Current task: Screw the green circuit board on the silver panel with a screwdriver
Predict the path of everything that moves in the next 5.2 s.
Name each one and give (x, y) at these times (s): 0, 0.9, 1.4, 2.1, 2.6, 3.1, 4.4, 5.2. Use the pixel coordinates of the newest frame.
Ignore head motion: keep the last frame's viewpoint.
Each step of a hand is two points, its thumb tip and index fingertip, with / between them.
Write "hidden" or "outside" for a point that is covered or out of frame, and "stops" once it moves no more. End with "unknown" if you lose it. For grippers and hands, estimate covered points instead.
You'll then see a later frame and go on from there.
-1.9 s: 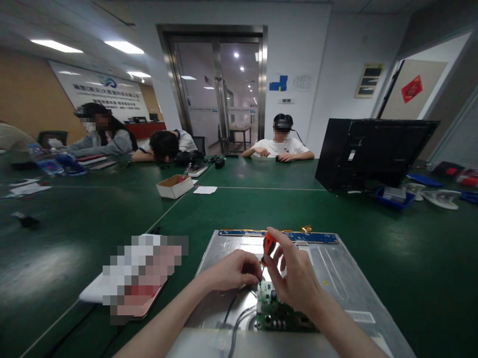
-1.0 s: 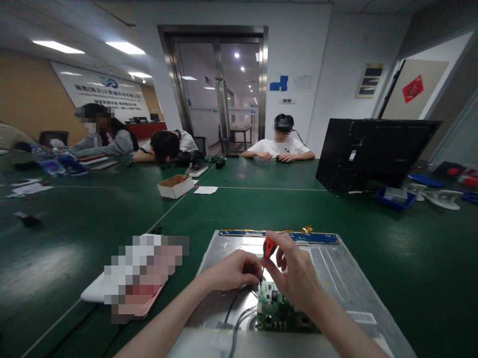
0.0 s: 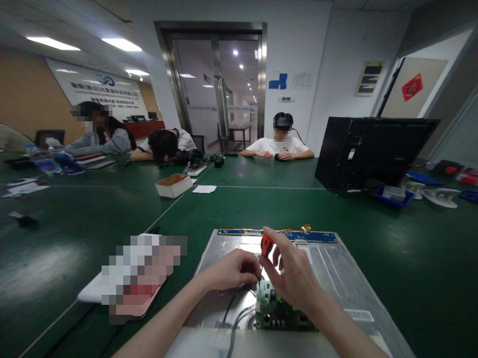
right hand: (266, 257)/(263, 231) (264, 260)/(262, 232) (264, 258)/(262, 233) (264, 259)/(260, 230) (265, 260)/(261, 232) (266, 260)/(261, 231) (266, 257)/(267, 240) (271, 255)/(269, 235)

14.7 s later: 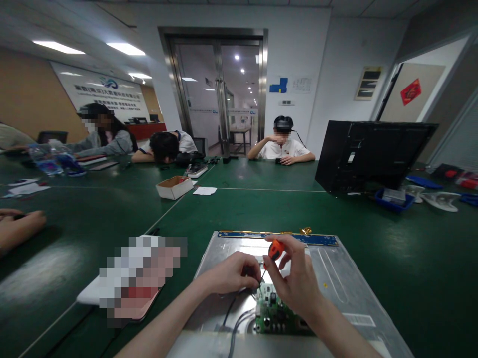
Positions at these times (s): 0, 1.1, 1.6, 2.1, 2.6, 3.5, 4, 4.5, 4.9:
right hand: (270, 259)/(272, 239) (269, 257)/(267, 232) (272, 256)/(265, 229) (272, 255)/(263, 231) (269, 256)/(276, 237) (271, 253)/(267, 229) (269, 255)/(271, 233) (270, 255)/(270, 232) (272, 255)/(269, 227)

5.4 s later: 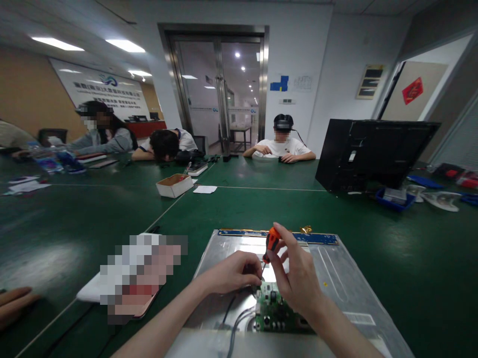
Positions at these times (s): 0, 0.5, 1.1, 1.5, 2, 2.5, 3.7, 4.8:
right hand: (273, 254)/(273, 226) (269, 256)/(269, 229) (267, 255)/(269, 233) (270, 256)/(270, 231) (267, 256)/(265, 233) (268, 257)/(268, 235) (268, 257)/(268, 229) (269, 256)/(270, 232)

